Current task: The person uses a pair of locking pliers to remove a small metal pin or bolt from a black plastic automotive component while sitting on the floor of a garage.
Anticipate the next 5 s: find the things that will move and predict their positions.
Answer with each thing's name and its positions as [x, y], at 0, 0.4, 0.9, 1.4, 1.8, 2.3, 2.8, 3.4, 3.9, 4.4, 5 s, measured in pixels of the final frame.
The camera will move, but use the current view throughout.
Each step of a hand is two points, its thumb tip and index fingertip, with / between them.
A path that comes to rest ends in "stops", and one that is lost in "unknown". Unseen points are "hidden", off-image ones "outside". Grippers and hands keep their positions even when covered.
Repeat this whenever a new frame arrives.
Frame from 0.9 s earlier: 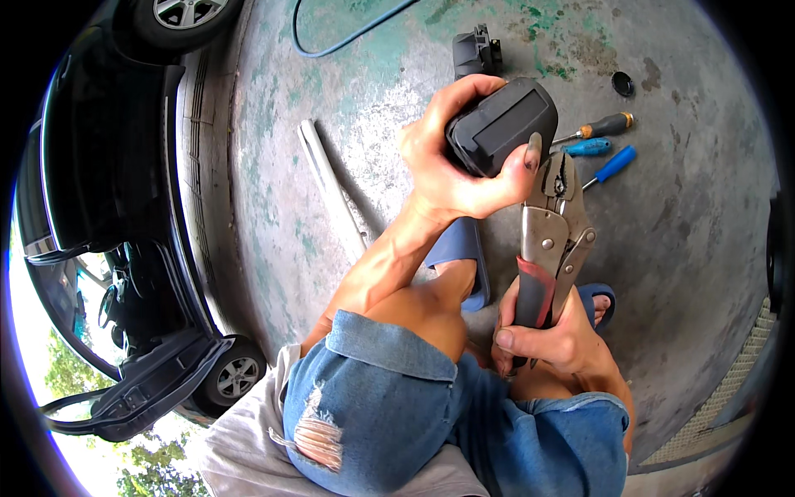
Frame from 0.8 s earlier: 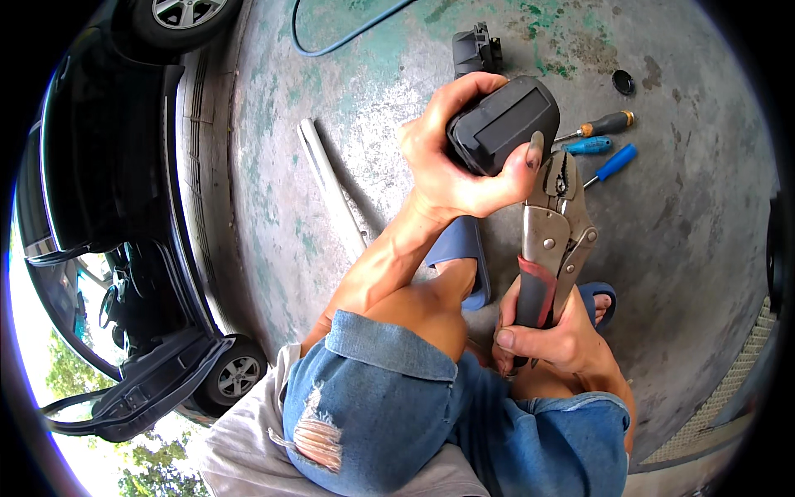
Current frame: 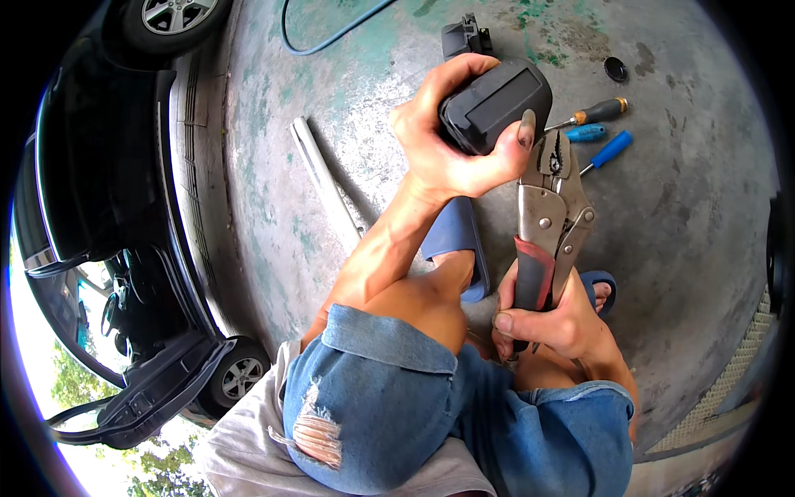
locking pliers with red and black grip: [547, 229] [546, 228] [549, 223] [551, 196] [610, 181] [588, 174] [573, 150] [580, 143] [539, 143] [585, 183] [649, 251]
black plastic automotive housing: [496, 107] [491, 102] [508, 100] [505, 99] [621, 98] [568, 94] [539, 74] [539, 73] [504, 106] [504, 106] [535, 106]
left hand: [520, 131]/[483, 61] [516, 130]/[480, 57] [535, 128]/[492, 55] [531, 115]/[501, 67] [535, 186]/[531, 168] [557, 190]/[552, 212] [546, 161]/[555, 191] [572, 168]/[555, 193] [534, 161]/[519, 188] [560, 223]/[539, 202] [560, 129]/[567, 115]
right hand: [499, 320]/[509, 308] [501, 319]/[502, 299] [501, 315]/[497, 277] [544, 243]/[514, 255] [584, 198]/[562, 200] [564, 190]/[558, 204] [564, 183]/[551, 185] [588, 175]/[568, 175] [566, 176]/[552, 191] [567, 228]/[557, 218] [665, 235]/[645, 246]

